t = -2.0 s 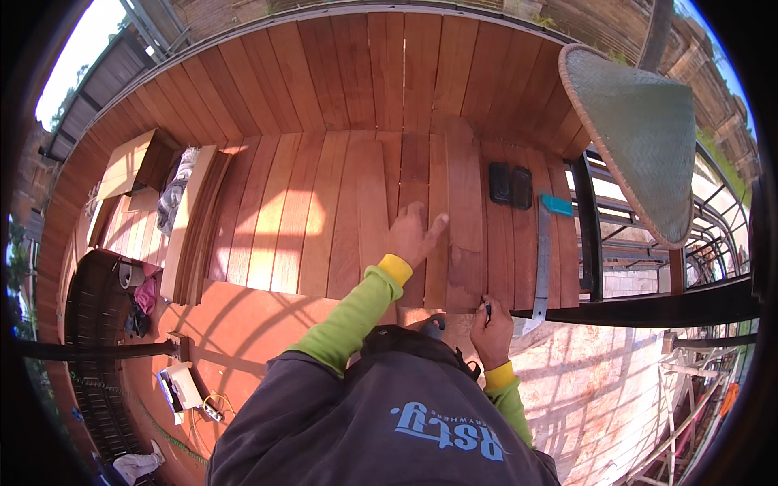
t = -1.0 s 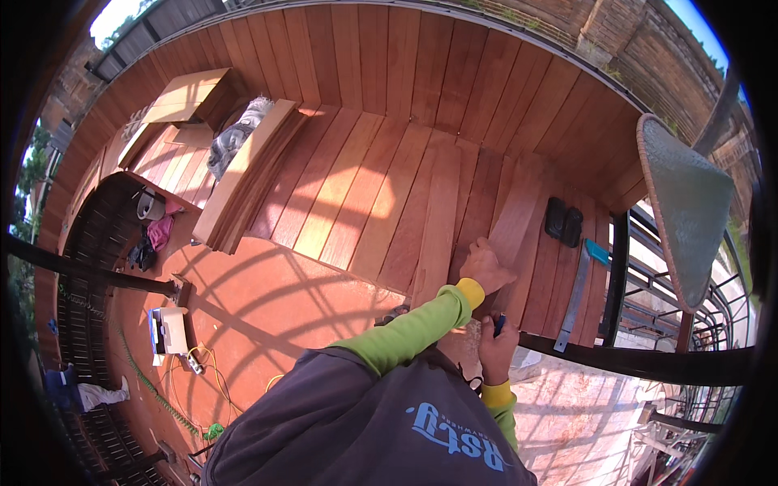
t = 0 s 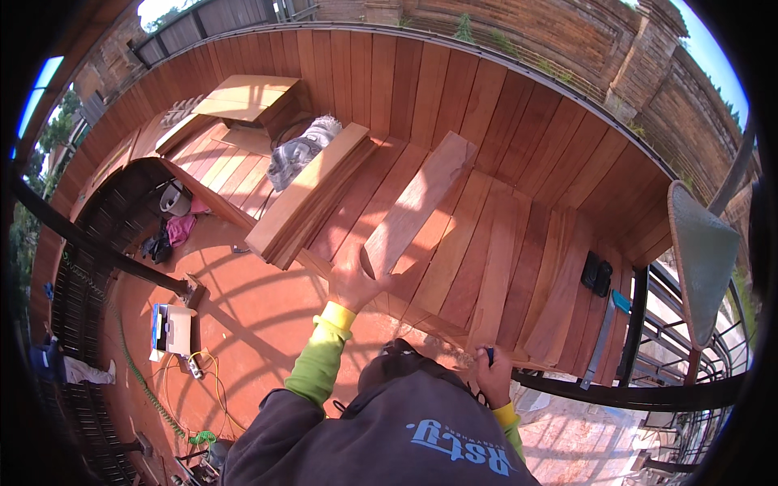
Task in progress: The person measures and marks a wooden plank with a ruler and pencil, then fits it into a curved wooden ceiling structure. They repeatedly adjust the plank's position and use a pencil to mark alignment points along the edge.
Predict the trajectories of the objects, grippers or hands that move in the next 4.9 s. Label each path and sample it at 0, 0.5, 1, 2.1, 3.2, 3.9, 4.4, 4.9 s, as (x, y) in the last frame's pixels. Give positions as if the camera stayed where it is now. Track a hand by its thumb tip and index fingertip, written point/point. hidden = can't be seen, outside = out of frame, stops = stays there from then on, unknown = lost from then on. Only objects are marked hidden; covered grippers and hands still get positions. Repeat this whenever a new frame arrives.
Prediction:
reddish-brown wooden plank: (417, 203) (332, 170) (314, 174) (313, 180) (304, 190) stops
blue marking pencil: (490, 356) (464, 338) (459, 332) (456, 332) (461, 330) (472, 302) (421, 292) (376, 293)
left hand: (385, 275)/(365, 248) (300, 227)/(283, 203) (293, 219)/(270, 200) (289, 236)/(264, 221) (284, 249)/(248, 236) (391, 292)/(385, 282) (422, 298)/(428, 287) (375, 299)/(379, 296)
right hand: (482, 350)/(479, 349) (454, 331)/(451, 333) (449, 325)/(446, 327) (445, 326)/(441, 328) (451, 325)/(447, 328) (458, 294)/(450, 297) (431, 274)/(431, 259) (359, 441)/(322, 420)

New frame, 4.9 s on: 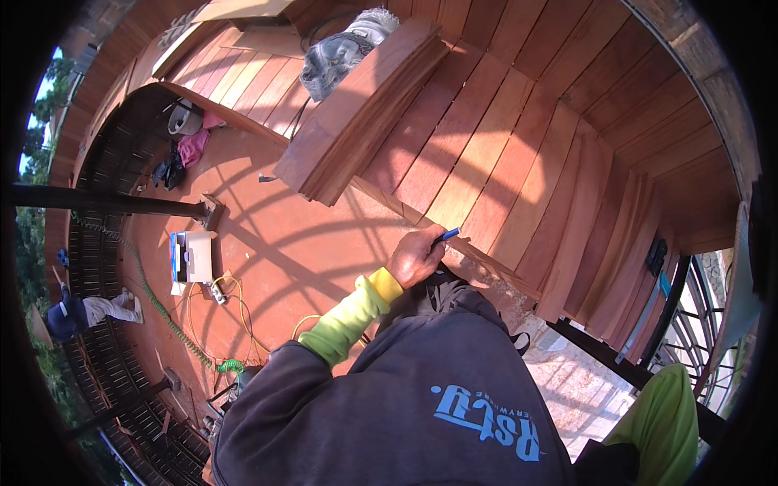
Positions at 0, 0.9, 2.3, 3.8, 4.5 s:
blue marking pencil: (445, 237) (451, 241) (460, 238) (592, 333) (590, 342)
left hand: (444, 245)/(448, 240) (447, 248)/(451, 244) (455, 246)/(460, 240) (578, 285)/(579, 278) (581, 318)/(575, 320)
right hand: outside (515, 457)/(510, 450) (522, 431)/(520, 425) (586, 327)/(594, 319) (589, 338)/(585, 341)

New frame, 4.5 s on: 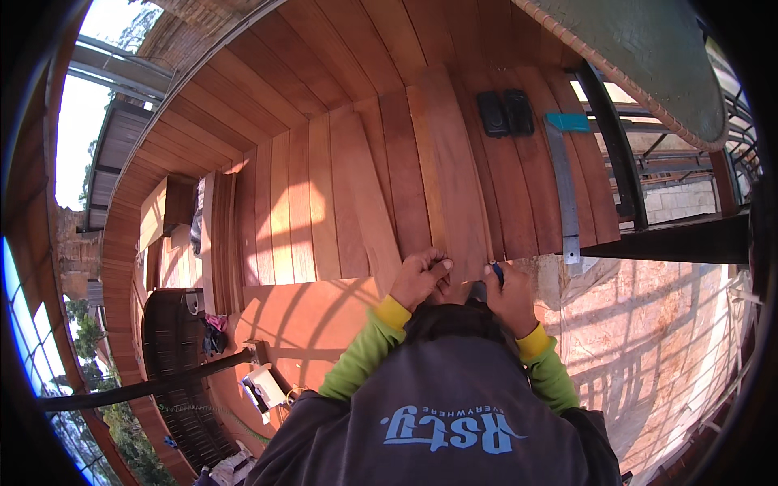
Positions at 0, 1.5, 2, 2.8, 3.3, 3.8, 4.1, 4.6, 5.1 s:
reddish-brown wooden plank: (366, 194) (365, 193) (405, 180) (433, 170) (423, 165) (429, 169) stops
blue marking pencil: (497, 272) (512, 279) (506, 298) (531, 379) outside hidden hidden hidden (502, 371)
left hand: (450, 262)/(451, 267) (390, 216)/(358, 217) (433, 205)/(401, 195) (453, 181)/(422, 170) (443, 181)/(416, 169) (447, 182)/(416, 171) (449, 181)/(420, 170) stops
right hand: (486, 271)/(492, 275) (503, 272)/(503, 267) (490, 291)/(489, 288) (494, 360)/(513, 363) (437, 474)/(457, 477) (430, 483)/(451, 485) (438, 483)/outside (432, 485)/outside (463, 347)/(466, 347)

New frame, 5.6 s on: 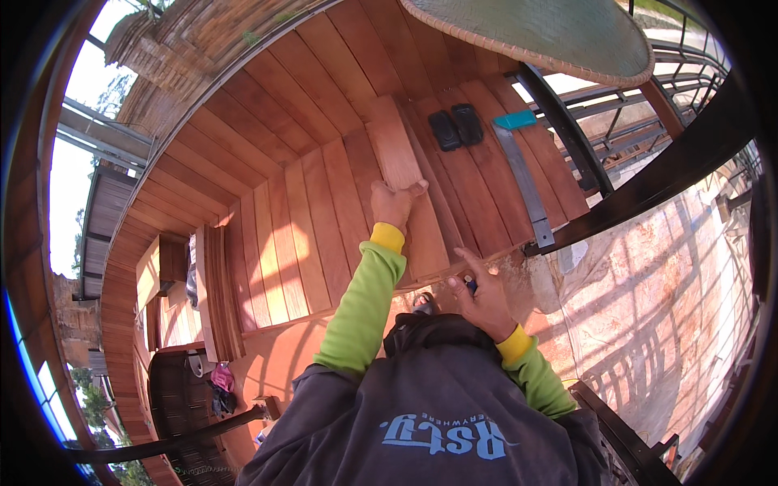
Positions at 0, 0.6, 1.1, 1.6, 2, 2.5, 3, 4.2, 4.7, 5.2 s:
blue marking pencil: (469, 283) (455, 275) (456, 269) (456, 270) (456, 267) (457, 266) (460, 267) (461, 265) (497, 258) (495, 263)
left hand: (422, 182)/(392, 184) (419, 179)/(395, 178) (421, 175)/(393, 175) (423, 175)/(396, 176) (420, 176)/(397, 175) (407, 181)/(404, 179) (407, 183)/(406, 177) (434, 274)/(412, 224) stops
right hand: (452, 281)/(459, 252) (440, 273)/(449, 241) (442, 264)/(451, 235) (444, 265)/(451, 237) (444, 263)/(451, 235) (443, 262)/(450, 235) (448, 263)/(452, 234) (445, 261)/(453, 234) (481, 249)/(484, 239) (482, 253)/(483, 246)

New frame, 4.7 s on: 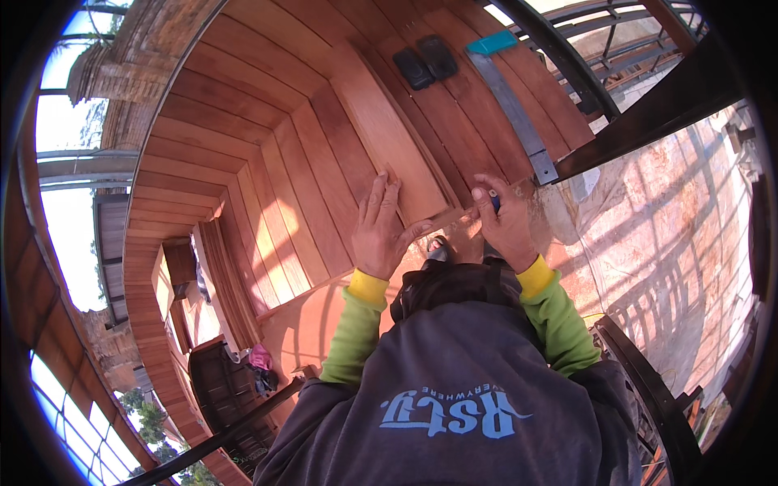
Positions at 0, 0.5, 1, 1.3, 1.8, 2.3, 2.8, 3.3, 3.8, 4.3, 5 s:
blue marking pencil: (494, 202) (493, 207) (491, 206) (492, 207) (490, 207) (485, 205) (493, 201) (450, 202) (436, 207) stops
right hand: (473, 194)/(476, 181) (475, 198)/(476, 189) (473, 197)/(474, 189) (473, 198)/(474, 189) (473, 199)/(473, 190) (469, 198)/(469, 186) (478, 194)/(478, 184) (432, 210)/(452, 169) (419, 218)/(444, 175) stops

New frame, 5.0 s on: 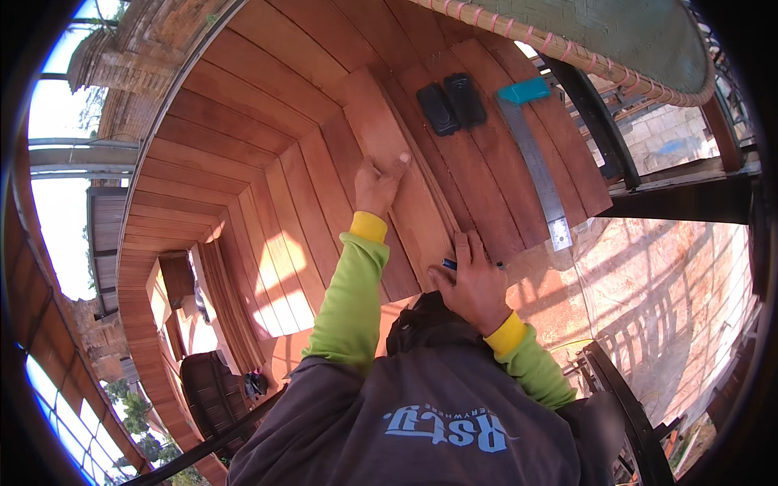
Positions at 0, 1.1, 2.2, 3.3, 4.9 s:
reddish-brown wooden plank: (400, 174) (404, 179) (412, 189) (407, 180) (407, 163)
blue marking pencil: (452, 265) (504, 274) (489, 273) (482, 268) (397, 65)
right hand: (436, 272)/(461, 234) (510, 260)/(497, 257) (472, 273)/(478, 274) (466, 255)/(475, 261) (384, 58)/(400, 70)

